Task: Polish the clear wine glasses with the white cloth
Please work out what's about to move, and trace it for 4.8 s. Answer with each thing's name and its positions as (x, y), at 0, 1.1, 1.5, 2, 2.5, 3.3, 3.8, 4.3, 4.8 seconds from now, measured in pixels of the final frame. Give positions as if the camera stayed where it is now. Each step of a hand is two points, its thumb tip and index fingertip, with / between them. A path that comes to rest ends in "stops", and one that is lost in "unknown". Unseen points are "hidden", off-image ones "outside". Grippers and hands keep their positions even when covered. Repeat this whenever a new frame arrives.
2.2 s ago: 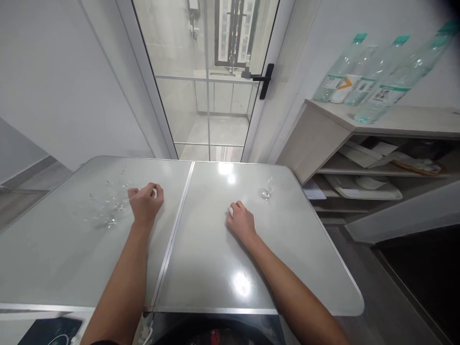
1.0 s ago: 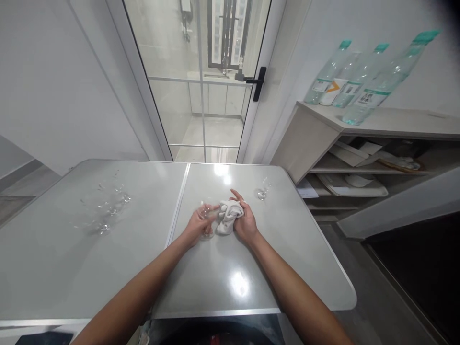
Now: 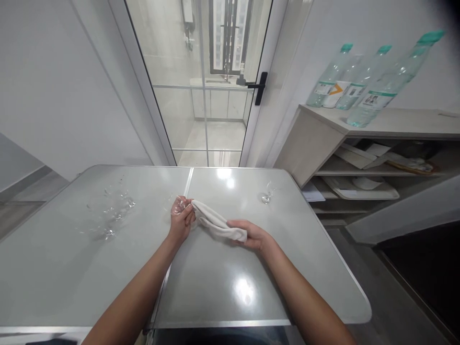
white cloth: (218, 224) (233, 218) (225, 223) (230, 218) (227, 220) (225, 222) (228, 220) (230, 217) (239, 209)
clear wine glass: (181, 207) (215, 217) (215, 220) (217, 220) (216, 222) (214, 217) (216, 216) (216, 215) (216, 211)
left hand: (192, 204)/(185, 203) (213, 222)/(218, 211) (216, 226)/(220, 215) (206, 213)/(205, 217) (201, 211)/(199, 219) unknown
right hand: (229, 219)/(225, 225) (226, 223)/(226, 213) (222, 227)/(222, 206) (230, 215)/(231, 201) (228, 215)/(228, 201) (222, 220)/(222, 204) (223, 223)/(225, 204) (228, 219)/(230, 201) (240, 210)/(242, 199)

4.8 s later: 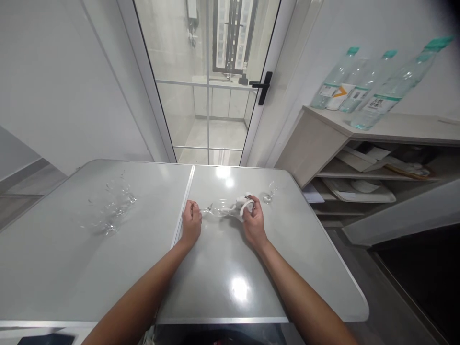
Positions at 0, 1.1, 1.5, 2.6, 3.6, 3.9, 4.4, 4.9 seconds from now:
white cloth: (241, 208) (234, 212) (224, 228) (224, 220) (225, 217) (223, 216) (217, 220) (217, 224)
clear wine glass: (218, 209) (217, 217) (216, 223) (214, 220) (222, 209) (223, 207) (215, 210) (214, 210)
left hand: (199, 204)/(198, 212) (208, 206)/(205, 213) (211, 219)/(211, 224) (207, 207)/(207, 215) unknown
right hand: (243, 208)/(244, 198) (228, 225)/(223, 212) (223, 227)/(217, 225) (222, 230)/(218, 219) (226, 225)/(222, 213) (223, 216)/(222, 219) (215, 222)/(216, 221) (215, 220)/(217, 223)

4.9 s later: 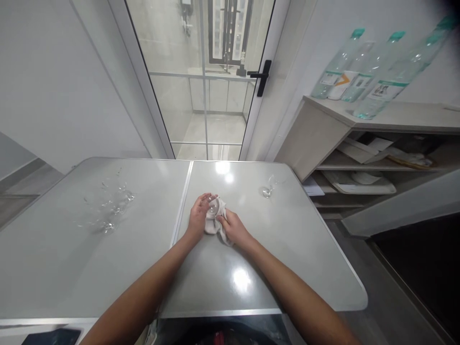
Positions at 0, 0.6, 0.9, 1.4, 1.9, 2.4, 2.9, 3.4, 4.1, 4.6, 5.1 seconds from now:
white cloth: (216, 219) (217, 213) (219, 231) (223, 231) (210, 226) (215, 220) (229, 207) (229, 211) (218, 225) (215, 227) (214, 228)
clear wine glass: (213, 206) (212, 207) (214, 207) (213, 206) (201, 203) (203, 203) (200, 200) (212, 208) (208, 206) (211, 206) (214, 203)
left hand: (207, 200)/(211, 195) (205, 200)/(210, 194) (205, 199)/(212, 196) (204, 198)/(211, 196) (192, 194)/(202, 193) (191, 193)/(203, 193) (191, 195)/(197, 189) (214, 220)/(211, 200) (209, 208)/(204, 191) (217, 210)/(207, 193) (208, 203)/(200, 190)
right hand: (214, 216)/(216, 219) (216, 216)/(217, 217) (216, 216)/(214, 222) (218, 212)/(217, 222) (211, 231)/(206, 214) (217, 224)/(214, 223) (236, 202)/(233, 200) (229, 207)/(231, 205) (224, 233)/(212, 220) stops

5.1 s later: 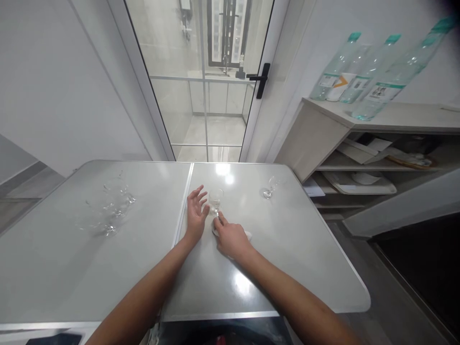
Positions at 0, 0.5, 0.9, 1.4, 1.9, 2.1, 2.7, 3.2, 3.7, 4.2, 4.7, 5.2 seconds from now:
white cloth: (216, 230) (245, 240) (254, 235) (249, 226) (222, 215) (218, 216) (220, 209) (216, 217) (222, 215) (220, 215) (228, 208) (225, 217)
clear wine glass: (216, 205) (262, 208) (273, 206) stops
clear wine glass: (98, 228) (98, 228) (98, 228) (98, 228) (98, 228) (98, 228) (98, 228) (98, 228) (98, 228) (84, 224) (205, 207) (216, 216)
left hand: (209, 205)/(201, 192) (208, 203)/(206, 195) (208, 202)/(207, 196) (208, 202)/(209, 200) (215, 207)/(216, 206) (204, 199)/(206, 198) (205, 203)/(203, 196) (196, 198)/(196, 203) (111, 220)/(64, 225) (108, 217)/(82, 219) (206, 211)/(202, 194) (212, 216)/(220, 207)
right hand: (224, 238)/(216, 222) (250, 229)/(252, 214) (261, 224)/(260, 218) (253, 217)/(254, 215) (233, 209)/(230, 204) (235, 207)/(237, 204) (240, 208)/(239, 197) (234, 209)/(234, 209) (236, 204)/(230, 203) (235, 205)/(229, 204) (238, 203)/(231, 201) (221, 225)/(221, 201)

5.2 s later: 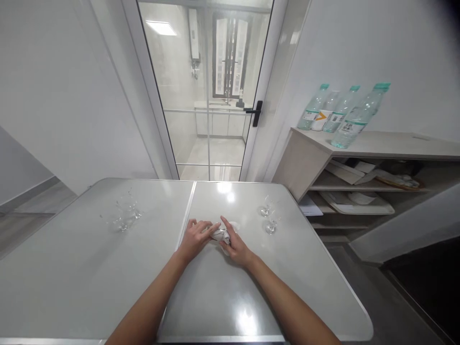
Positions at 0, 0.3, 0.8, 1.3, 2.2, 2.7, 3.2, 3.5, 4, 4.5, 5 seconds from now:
white cloth: (224, 233) (229, 229) (227, 230) (230, 225) (228, 230) (229, 228) (227, 228) (227, 231) stops
left hand: (212, 232)/(220, 224) (218, 238)/(218, 222) (203, 221)/(203, 227) (205, 222)/(203, 229) (208, 229)/(208, 232) (202, 219)/(202, 227) stops
right hand: (220, 241)/(221, 218) (222, 236)/(226, 220) (226, 234)/(231, 213) (226, 230)/(231, 212) (226, 228)/(226, 214) (224, 235)/(220, 225) (226, 231)/(225, 222) (222, 241)/(217, 226) stops

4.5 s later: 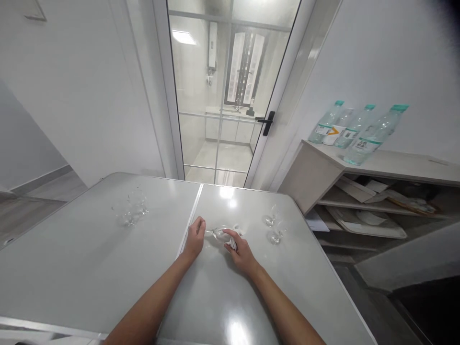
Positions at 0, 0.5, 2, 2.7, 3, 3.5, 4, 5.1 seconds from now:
white cloth: (229, 239) (229, 238) (228, 238) (231, 234) (233, 233) (237, 230) (234, 232) (230, 235)
right hand: (226, 244)/(224, 232) (226, 244)/(223, 232) (229, 245)/(229, 224) (228, 242)/(230, 222) (231, 237)/(234, 220) (238, 229)/(240, 219) (234, 234)/(236, 220) (228, 241)/(228, 228)

